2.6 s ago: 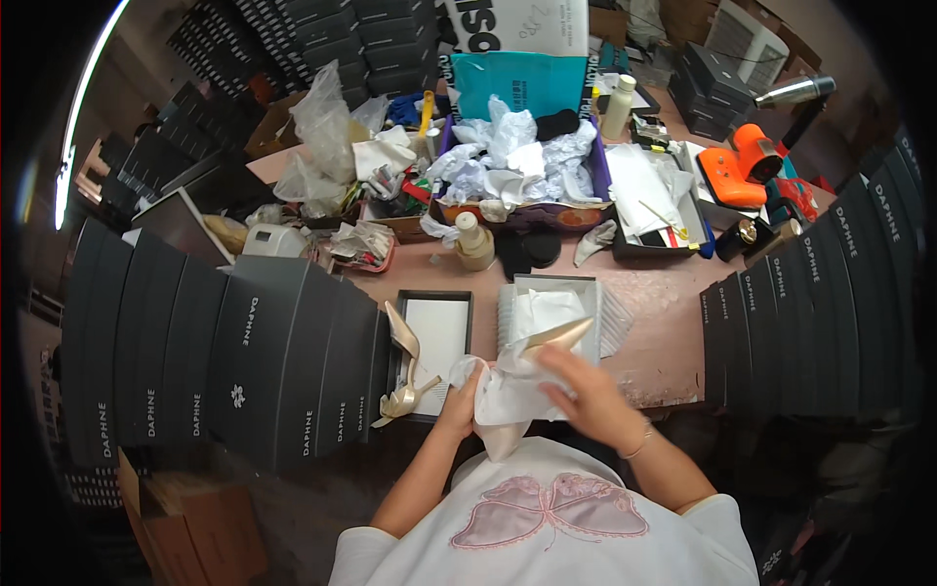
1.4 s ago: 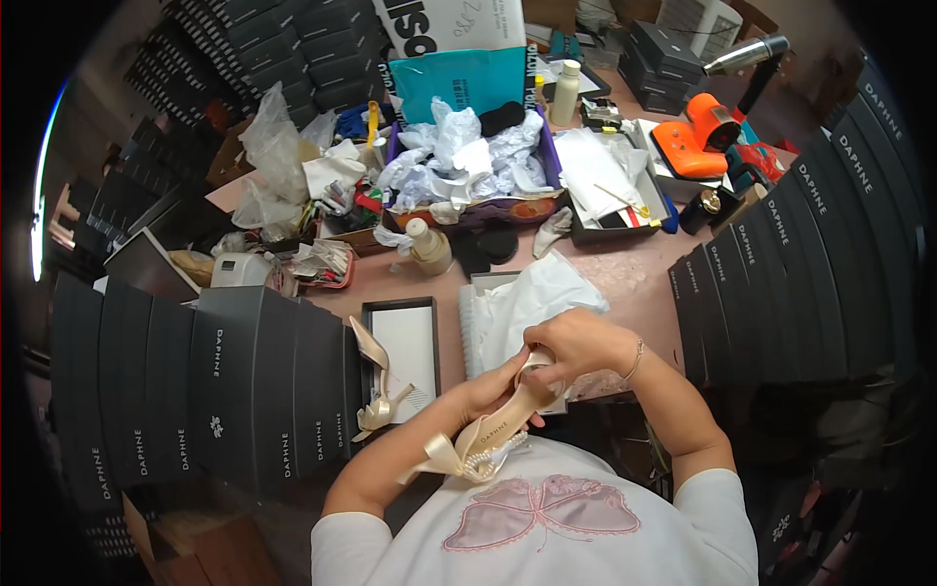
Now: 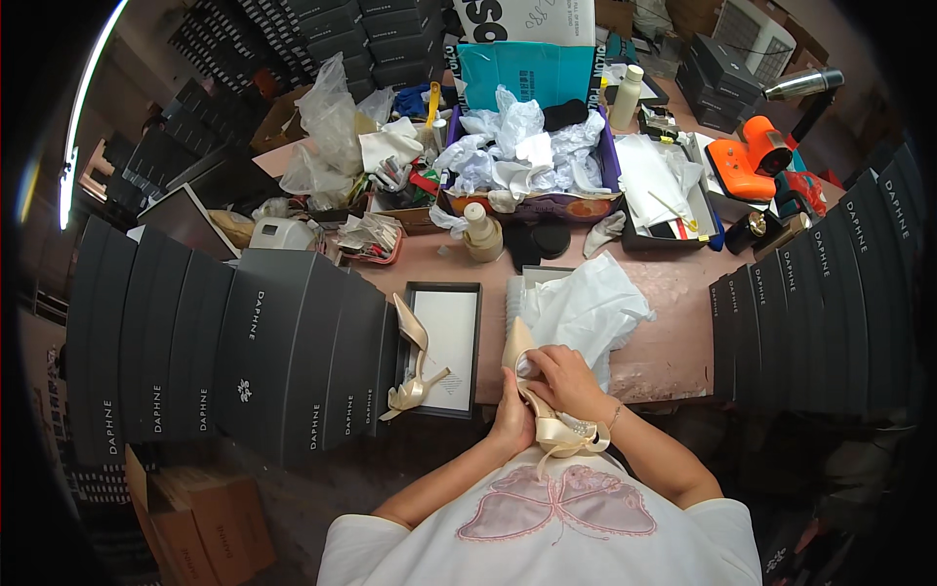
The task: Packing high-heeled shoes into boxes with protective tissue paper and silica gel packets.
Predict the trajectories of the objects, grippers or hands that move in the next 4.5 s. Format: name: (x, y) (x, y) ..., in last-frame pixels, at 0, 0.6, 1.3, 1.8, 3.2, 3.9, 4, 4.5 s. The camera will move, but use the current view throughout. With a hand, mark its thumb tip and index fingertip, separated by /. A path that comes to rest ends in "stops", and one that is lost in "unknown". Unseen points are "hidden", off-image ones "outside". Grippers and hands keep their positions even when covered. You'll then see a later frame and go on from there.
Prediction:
cream satin high-heeled shoe with bow: (536, 398) (539, 398) (518, 400) (522, 385) (526, 487) (497, 525) (496, 525) (505, 452)
crumpled paper toe stuffing: (524, 366) (529, 379) (561, 333) stops
left hand: (503, 366)/(542, 366) (504, 371)/(535, 375) (488, 370)/(524, 370) (481, 356)/(519, 355) (474, 444)/(470, 434) (455, 523)/(479, 501) (456, 524)/(485, 501) (463, 436)/(518, 425)
right hand: (533, 384)/(532, 357) (526, 395)/(531, 369) (519, 384)/(517, 378) (513, 385)/(515, 376) (508, 499)/(491, 483) (455, 537)/(476, 516) (462, 543)/(474, 520) (571, 347)/(568, 337)

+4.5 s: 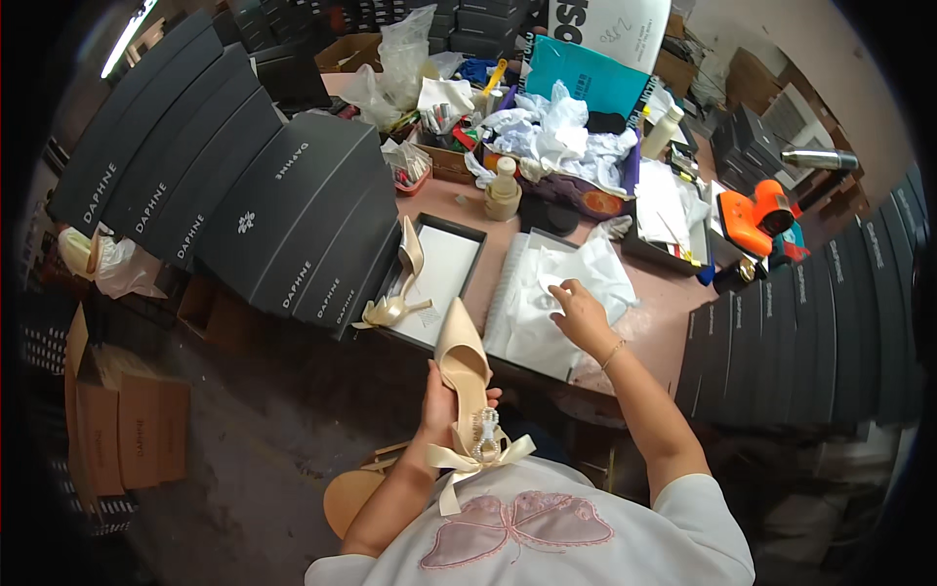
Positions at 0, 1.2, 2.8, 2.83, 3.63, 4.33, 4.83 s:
cream satin high-heeled shoe with bow: (467, 388) (498, 336) (492, 331) (492, 333) (506, 333) (523, 328) (533, 308)
cream satin high-heeled shoe with bow: (404, 278) (404, 278) (404, 278) (404, 278) (404, 278) (432, 288) (455, 281)
crumpled paper toe stuffing: (553, 287) (574, 287) (494, 313) (495, 311) (509, 311) hidden hidden
white toe-shaped insert: (564, 278) (496, 323) hidden hidden hidden hidden hidden
left hand: (432, 358)/(487, 365) (494, 325)/(511, 341) (486, 309)/(506, 318) (487, 308)/(507, 317) (495, 305)/(526, 334) (458, 299)/(463, 295) (443, 298)/(445, 288)
right hand: (556, 310)/(556, 300) (555, 291)/(554, 267) (492, 337)/(494, 310) (494, 338)/(495, 310) (506, 312)/(525, 257) (552, 340)/(531, 315) (546, 331)/(541, 306)

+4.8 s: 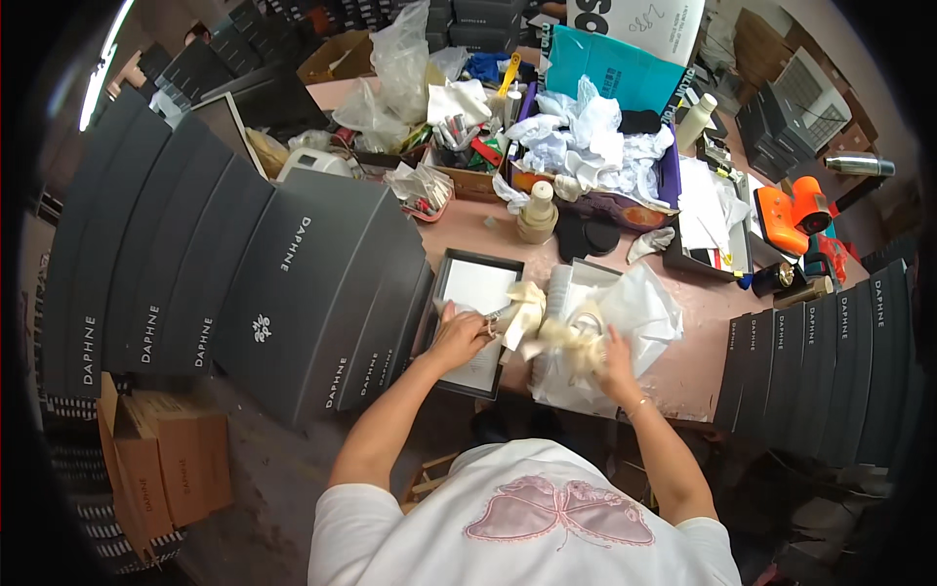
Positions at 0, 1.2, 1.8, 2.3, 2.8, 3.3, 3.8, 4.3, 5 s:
cream satin high-heeled shoe with bow: (578, 340) (579, 364) (584, 365) (540, 335) (546, 373) (723, 439) (721, 397) (614, 445) (651, 392)
cream satin high-heeled shoe with bow: (495, 319) (523, 364) (524, 365) (494, 299) stops
white translucent shoe bag: (632, 319) (632, 319) (632, 319) (632, 319) (632, 319) (620, 339) (621, 232) (564, 324) (634, 372)
left hand: (485, 339)/(486, 327) (511, 353)/(535, 358) (509, 346)/(538, 353) (480, 320)/(520, 327) (514, 322)/(530, 316) (673, 312)/(668, 295) (606, 230)/(574, 231) (550, 373)/(577, 360) (623, 473)/(663, 450)
right hand: (593, 362)/(587, 338) (590, 339)/(565, 359) (597, 332)/(567, 344) (548, 374)/(543, 341) (547, 454)/(565, 395) (745, 483)/(716, 445) (746, 433)/(733, 406) (669, 450)/(624, 434) (640, 419)/(650, 392)

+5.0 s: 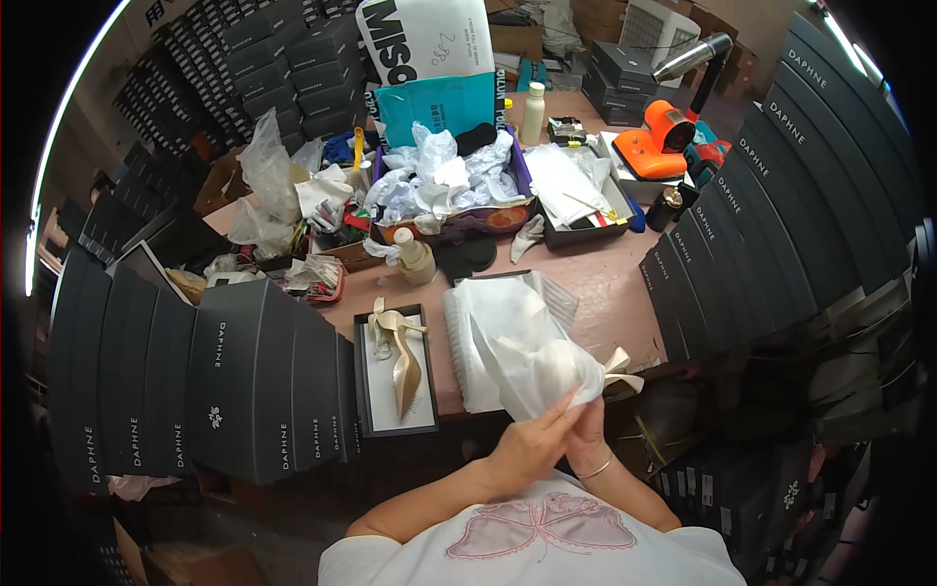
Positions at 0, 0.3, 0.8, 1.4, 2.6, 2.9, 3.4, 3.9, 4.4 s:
cream satin high-heeled shoe with bow: (553, 359) (583, 361) (594, 314) stops
cream satin high-heeled shoe with bow: (400, 359) (400, 359) (396, 343) (565, 374) (527, 381) (540, 364) (543, 364) (559, 369) (557, 372)
white translucent shoe bag: (527, 349) (583, 332) (596, 308) stops
white translucent shoe bag: (483, 344) (483, 344) (483, 344) (483, 344) (452, 329) (453, 334) (473, 326) stops
left hand: (563, 441)/(586, 403) (599, 433)/(628, 400) (412, 376)/(400, 365) (530, 350)/(534, 322) (466, 361)/(482, 330) (472, 357)/(483, 317) (459, 349)/(465, 308) (496, 364)/(494, 338) (512, 388)/(532, 380)
right hand: (558, 387)/(561, 361) (586, 364)/(590, 344) (565, 363)/(559, 334) (589, 434)/(578, 400) (578, 382)/(536, 372) (609, 372)/(561, 365) (640, 375)/(581, 362) (639, 395)/(591, 381) (627, 403)/(579, 384)

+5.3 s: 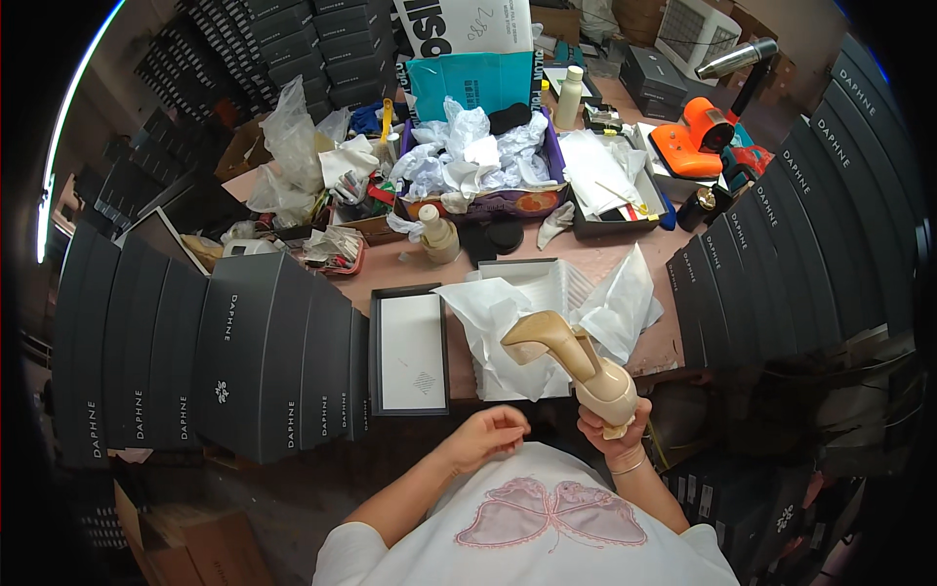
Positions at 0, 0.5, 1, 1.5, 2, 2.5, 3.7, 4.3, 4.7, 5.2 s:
cream satin high-heeled shoe with bow: (575, 363) (563, 364) (533, 337) (518, 341) (523, 336) (523, 352) (502, 395) (527, 384) (522, 357) (554, 347)
white translucent shoe bag: (495, 325) (495, 325) (495, 325) (495, 325) (495, 325) (495, 325) (498, 291) (467, 316) (454, 315) (468, 331)
left hand: (520, 429)/(528, 425) (498, 357)/(474, 323) (480, 344)/(459, 311) (481, 346)/(473, 332) (483, 342)/(482, 333) (437, 331)/(442, 340) (490, 380)/(500, 363) (493, 364)/(493, 370) (462, 343)/(453, 353) (506, 335)/(502, 325)
right hand: (639, 398)/(598, 378) (624, 394)/(580, 378) (575, 330)/(547, 330) (567, 342)/(532, 340) (575, 339)/(546, 339) (574, 351)/(549, 351) (572, 465)/(572, 401) (553, 452)/(541, 410) (579, 345)/(542, 339) (614, 331)/(572, 331)

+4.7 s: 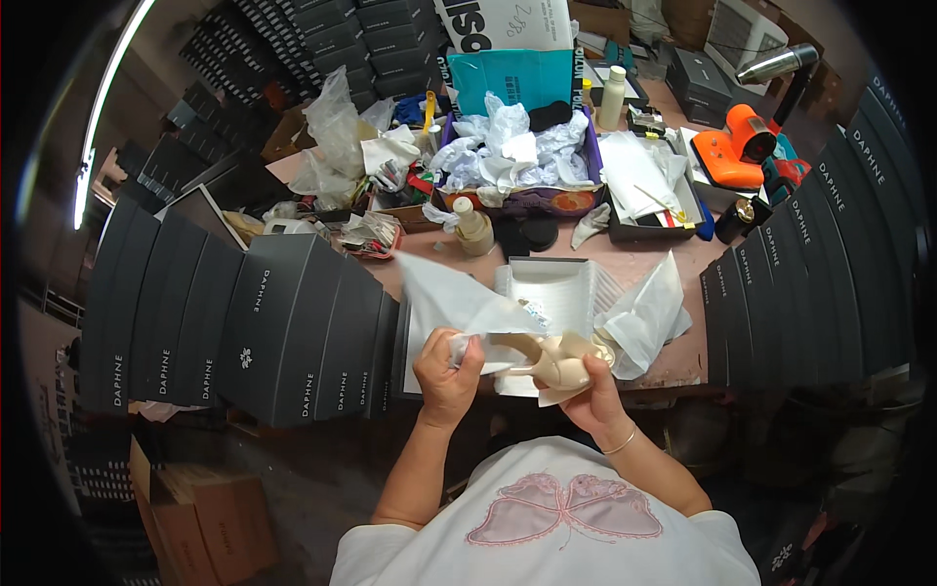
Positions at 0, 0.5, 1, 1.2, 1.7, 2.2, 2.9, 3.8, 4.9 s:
cream satin high-heeled shoe with bow: (641, 322) (641, 322) (641, 322) (641, 322) (641, 322) (641, 322) (641, 322) (669, 311) (555, 325)
cream satin high-heeled shoe with bow: (534, 356) (567, 349) (538, 333) (521, 349) (395, 292) (516, 344) (538, 325) hidden (513, 322)
white translucent shoe bag: (644, 316) (644, 316) (644, 316) (644, 316) (644, 316) (644, 316) (644, 316) (672, 305) (556, 321)
white translucent shoe bag: (461, 308) (476, 326) (512, 306) (500, 332) (407, 293) (519, 347) (539, 333) hidden (513, 326)
white ribbed box liner sheet: (556, 300) (556, 300) (556, 300) (556, 300) (556, 300) (556, 300) (504, 286) (561, 311) (598, 313)
left hand: (473, 336)/(464, 345) (518, 333)/(515, 322) (524, 393)/(536, 383) (533, 423)/(548, 409) (414, 348)/(406, 328) (488, 396)/(500, 411) (512, 385)/(511, 376) (568, 335)/(562, 312) (573, 340)/(547, 317)
right hand: (592, 350)/(557, 340) (629, 339)/(587, 335) (562, 335)/(536, 317) (541, 343)/(517, 323) (486, 402)/(474, 366) (528, 385)/(527, 364) (549, 373)/(553, 359) (685, 277)/(680, 269) (615, 344)/(626, 337)

